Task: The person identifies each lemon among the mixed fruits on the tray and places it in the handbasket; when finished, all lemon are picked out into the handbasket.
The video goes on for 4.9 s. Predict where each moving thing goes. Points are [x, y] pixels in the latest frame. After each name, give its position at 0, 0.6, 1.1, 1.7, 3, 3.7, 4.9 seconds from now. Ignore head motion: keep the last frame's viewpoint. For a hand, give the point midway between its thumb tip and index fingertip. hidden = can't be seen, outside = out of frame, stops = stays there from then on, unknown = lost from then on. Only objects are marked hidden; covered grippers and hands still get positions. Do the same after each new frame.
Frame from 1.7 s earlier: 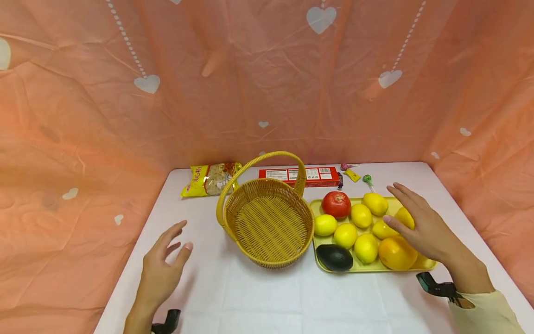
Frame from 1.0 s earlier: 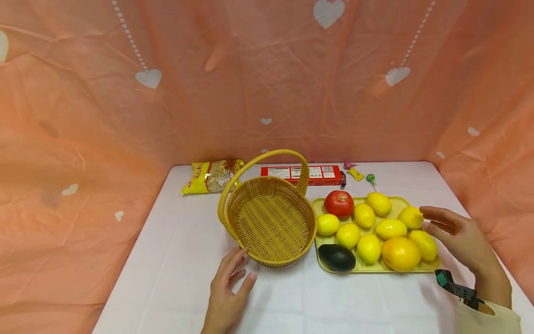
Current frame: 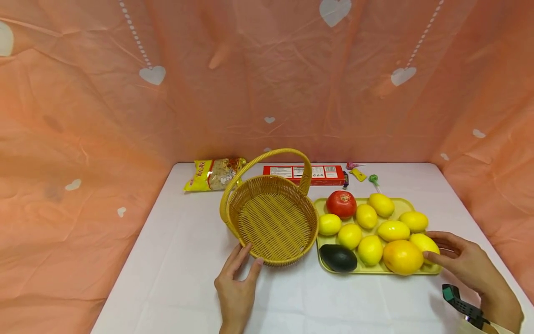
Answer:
yellow lemon: [425, 248] [441, 228] [386, 208] [299, 232] [274, 224] stops
yellow lemon: [413, 222] [413, 222] [413, 222] [413, 222] [413, 222] [413, 222] [409, 202]
right hand: [421, 242] [441, 225] [386, 209] [296, 229] [407, 207] [419, 218] [415, 203]

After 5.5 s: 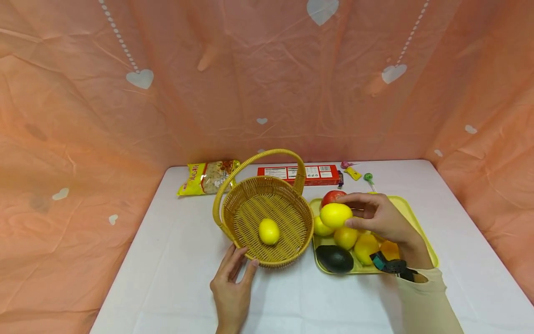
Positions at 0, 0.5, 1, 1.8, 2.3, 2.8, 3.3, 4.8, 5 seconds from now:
yellow lemon: [335, 215] [291, 240] [272, 249] [280, 249] stops
yellow lemon: [388, 229] [388, 229] [388, 229] [388, 229] [388, 229] [390, 221] [344, 220] [254, 244] [254, 244]
right hand: [337, 213] [288, 238] [274, 247] [378, 211] [390, 222] [392, 217] [346, 216] [320, 209] [355, 197]

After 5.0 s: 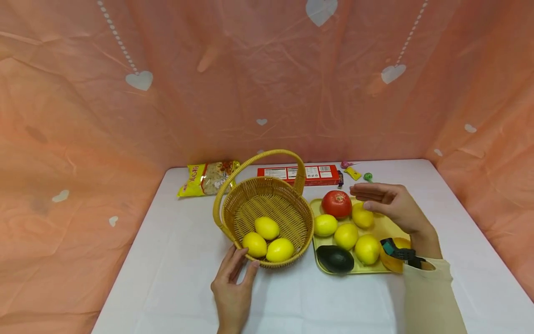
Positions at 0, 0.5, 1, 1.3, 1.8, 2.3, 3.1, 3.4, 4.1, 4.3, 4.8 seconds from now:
yellow lemon: [376, 202] [376, 202] [376, 202] [376, 203] [373, 201] [366, 198] [302, 230] [291, 237] [276, 250] stops
right hand: [355, 197] [393, 200] [393, 202] [381, 201] [374, 197] [368, 196] [299, 227] [288, 235] [273, 248] [280, 238] [345, 205]

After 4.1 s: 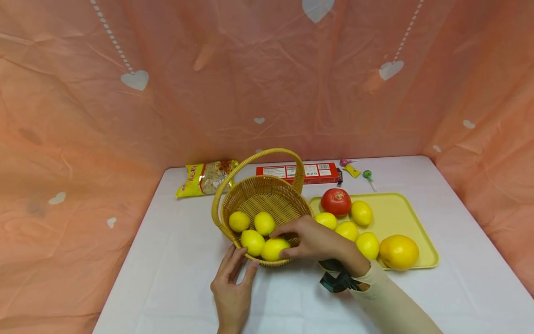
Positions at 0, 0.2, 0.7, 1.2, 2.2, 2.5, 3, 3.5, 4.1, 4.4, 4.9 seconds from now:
yellow lemon: [361, 213] [361, 213] [361, 213] [361, 213] [364, 211] [371, 200] [354, 198] [310, 224] [284, 246] [275, 249] [282, 249]
right hand: [272, 247] [280, 237] [344, 203] [373, 204] [360, 207] [369, 197] [354, 195] [308, 221] [278, 244] [269, 246] [273, 241]

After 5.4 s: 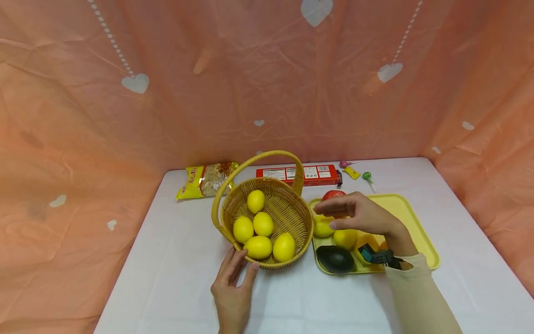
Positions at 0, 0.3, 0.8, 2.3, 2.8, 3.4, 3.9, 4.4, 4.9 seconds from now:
yellow lemon: [345, 238] [345, 238] [345, 236] [335, 218] [307, 231] [292, 243] [284, 248] stops
right hand: [319, 219] [343, 215] [342, 229] [335, 214] [305, 227] [286, 240] [283, 242] [318, 216] [331, 213]

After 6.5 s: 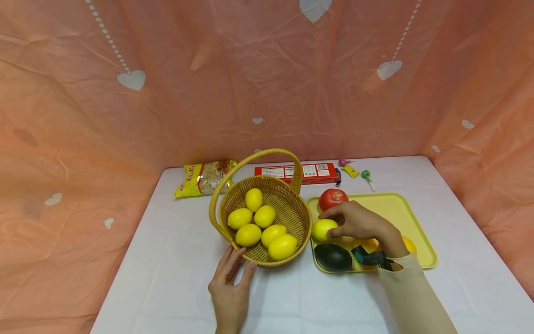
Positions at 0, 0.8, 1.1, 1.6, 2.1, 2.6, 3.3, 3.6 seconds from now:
yellow lemon: [325, 230] [309, 223] [291, 239] stops
yellow lemon: [367, 246] [367, 246] [367, 246] [367, 246] [367, 246] [367, 246] [367, 246] [356, 246]
right hand: [318, 229] [307, 221] [286, 236] [287, 235] [333, 212] [359, 237] [372, 260] [360, 248]

